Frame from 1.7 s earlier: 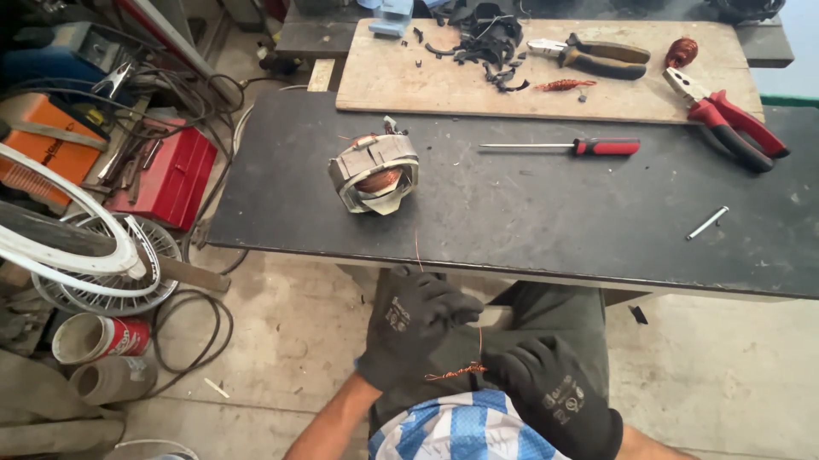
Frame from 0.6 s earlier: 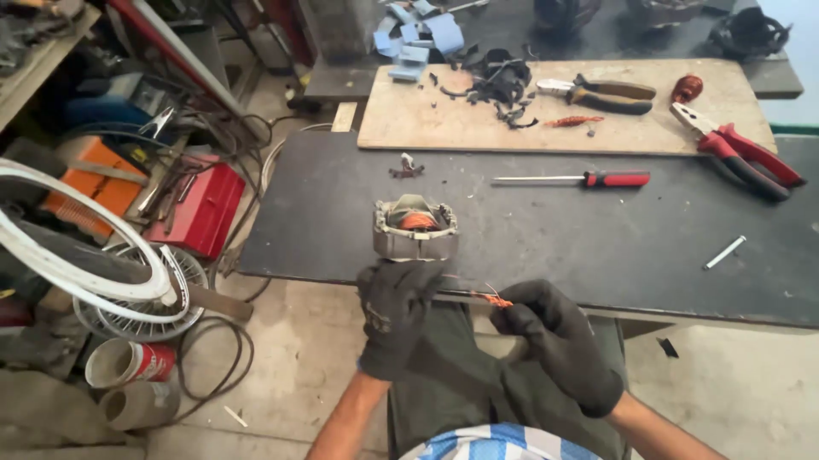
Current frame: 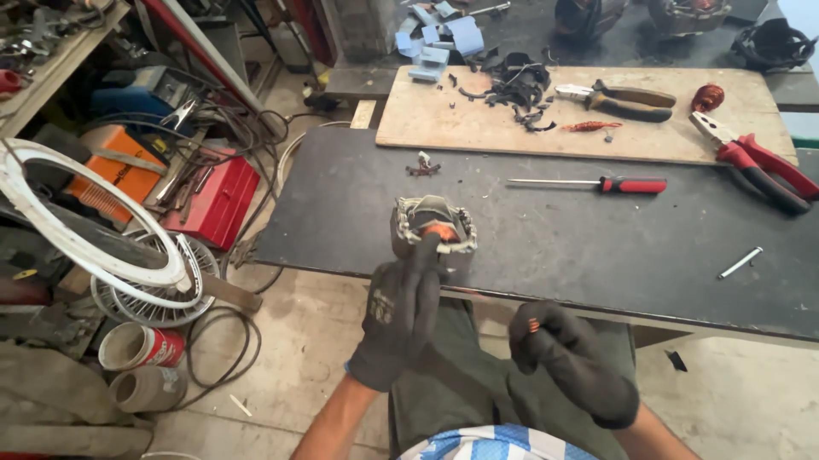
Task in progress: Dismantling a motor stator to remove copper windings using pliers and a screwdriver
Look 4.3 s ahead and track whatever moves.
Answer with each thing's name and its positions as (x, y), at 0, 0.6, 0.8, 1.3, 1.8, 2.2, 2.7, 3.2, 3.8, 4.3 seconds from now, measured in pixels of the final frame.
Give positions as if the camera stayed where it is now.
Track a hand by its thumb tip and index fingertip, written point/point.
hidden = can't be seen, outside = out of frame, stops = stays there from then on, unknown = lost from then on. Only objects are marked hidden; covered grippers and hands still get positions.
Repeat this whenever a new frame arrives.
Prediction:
motor stator with copper windings: (434, 235) (436, 201) (442, 197) (435, 197) (427, 196) (432, 194) (431, 196) (428, 199) (422, 190) (432, 194)
long twisted copper wire bundle: (534, 326) (666, 312) (668, 350) (596, 350) (556, 350) (630, 246) (631, 224) stops
left hand: (431, 280)/(433, 259) (464, 196)/(444, 168) (473, 178)/(455, 148) (453, 162)/(442, 156) (428, 159)/(443, 163) (436, 163)/(432, 170) (423, 167)/(445, 192) (393, 174)/(395, 169) (391, 174)/(405, 156) (423, 189)/(418, 160)
right hand: (535, 335)/(523, 340) (668, 308)/(648, 315) (662, 353)/(639, 352) (589, 354)/(584, 346) (540, 317)/(541, 279) (632, 230)/(624, 206) (532, 250)/(517, 187) (486, 211)/(476, 209) (469, 194)/(462, 182) (448, 196)/(444, 183)

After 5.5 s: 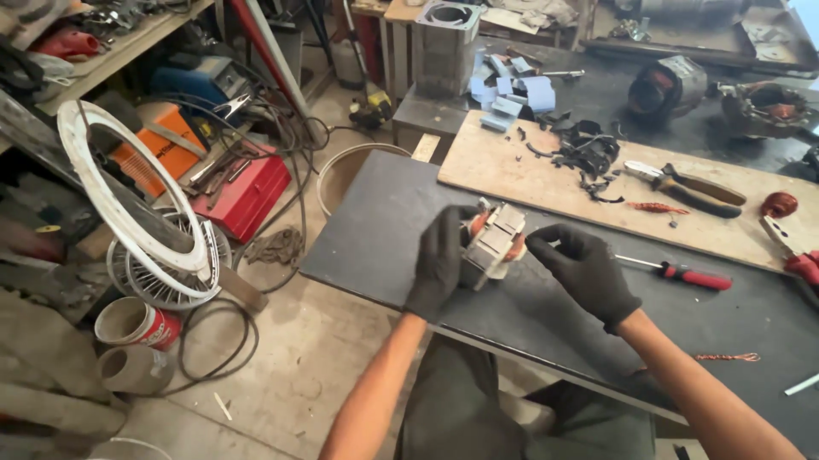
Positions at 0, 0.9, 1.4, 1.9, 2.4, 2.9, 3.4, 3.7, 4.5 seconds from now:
motor stator with copper windings: (493, 244) (509, 250) (506, 265) (505, 272) (492, 278) (468, 258) (469, 252) (465, 255) (473, 257)
left hand: (479, 224)/(470, 205) (530, 276)/(505, 245) (528, 298)/(520, 287) (514, 310)/(508, 300) (467, 280)/(462, 270) (442, 248)/(451, 267) (436, 268)/(428, 305) (446, 316)/(411, 332) (483, 299)/(443, 250)
right hand: (528, 241)/(532, 238) (542, 259)/(530, 235) (540, 258)/(525, 253) (519, 274)/(506, 270) (518, 289)/(506, 295) (503, 234)/(485, 215) (474, 252)/(479, 200) (475, 260)/(473, 213) (487, 272)/(495, 241)

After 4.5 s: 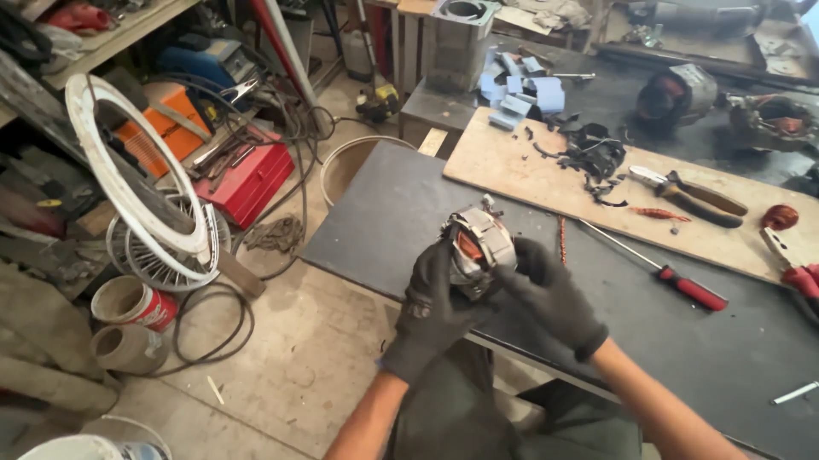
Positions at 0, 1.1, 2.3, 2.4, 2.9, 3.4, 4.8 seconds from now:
left hand: (486, 293)/(449, 243) (459, 303)/(451, 272) (430, 264)/(430, 243) (429, 251)/(422, 223) (444, 266)/(450, 254) (451, 269)/(457, 259) (428, 248)/(439, 238)
right hand: (492, 267)/(501, 237) (764, 302)/(732, 281) (490, 248)/(490, 240) (488, 256)/(485, 244) (535, 260)/(527, 248) (539, 245)/(526, 237) (515, 243)/(520, 231)

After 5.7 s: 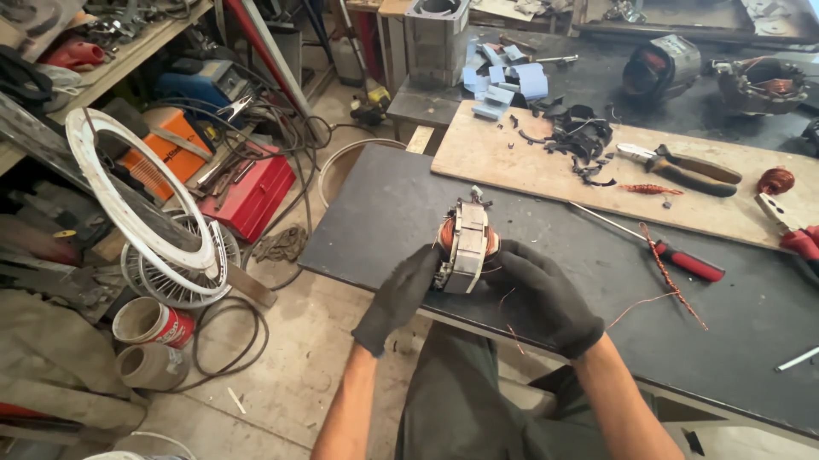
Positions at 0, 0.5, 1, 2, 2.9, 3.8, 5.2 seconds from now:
left hand: (447, 259)/(448, 249) (421, 239)/(434, 220) (430, 255)/(439, 244) (418, 238)/(429, 219) (429, 239)/(426, 220) (425, 228)/(431, 212) (421, 198)/(418, 226)
right hand: (492, 257)/(480, 249) (507, 242)/(511, 229) (482, 246)/(482, 232) (471, 235)/(472, 225) (494, 236)/(501, 231) (470, 238)/(463, 230) (462, 248)/(461, 234)

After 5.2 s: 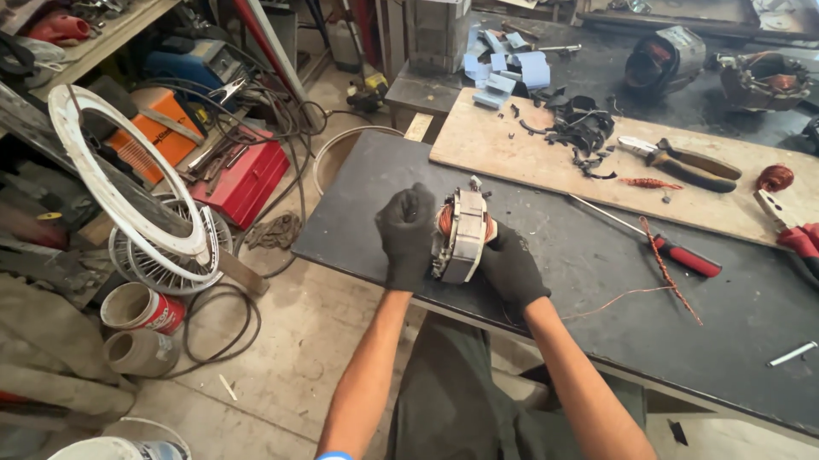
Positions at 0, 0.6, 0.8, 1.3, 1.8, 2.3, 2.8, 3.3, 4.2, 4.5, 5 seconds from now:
left hand: (423, 191)/(420, 219) (430, 227)/(434, 231) (418, 239)/(427, 234) (431, 247)/(435, 242) (441, 252)/(452, 239) (449, 274)/(416, 230) (477, 281)/(437, 234) (456, 271)/(422, 219) (462, 266)/(461, 236) (456, 270)/(427, 215) (459, 272)/(432, 215)
right hand: (464, 242)/(463, 229) (470, 243)/(462, 230) (473, 243)/(463, 231) (478, 235)/(469, 226) (491, 254)/(486, 230) (497, 253)/(499, 239) (529, 224)/(527, 208) (492, 220)/(490, 212) (495, 253)/(487, 261) (515, 247)/(507, 234) (499, 217)/(497, 207)

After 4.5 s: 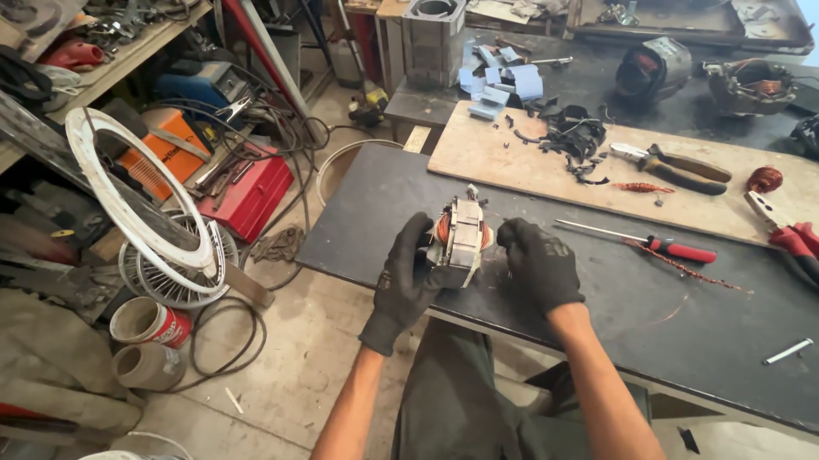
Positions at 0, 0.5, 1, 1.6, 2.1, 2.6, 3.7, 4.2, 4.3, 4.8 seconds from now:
left hand: (449, 269)/(421, 218) (452, 271)/(426, 218) (455, 271)/(425, 215) (461, 269)/(446, 235) (463, 274)/(457, 251) (449, 270)/(424, 215) (452, 274)/(424, 218) (465, 270)/(453, 231) (466, 271)/(453, 230) (468, 274)/(443, 238)
right hand: (507, 247)/(500, 236) (490, 218)/(488, 209) (480, 222)/(480, 216) (481, 231)/(475, 222) (486, 243)/(483, 239) (473, 235)/(476, 218) (472, 232)/(473, 218) (479, 238)/(476, 216) (475, 239)/(476, 216) (492, 237)/(486, 223)

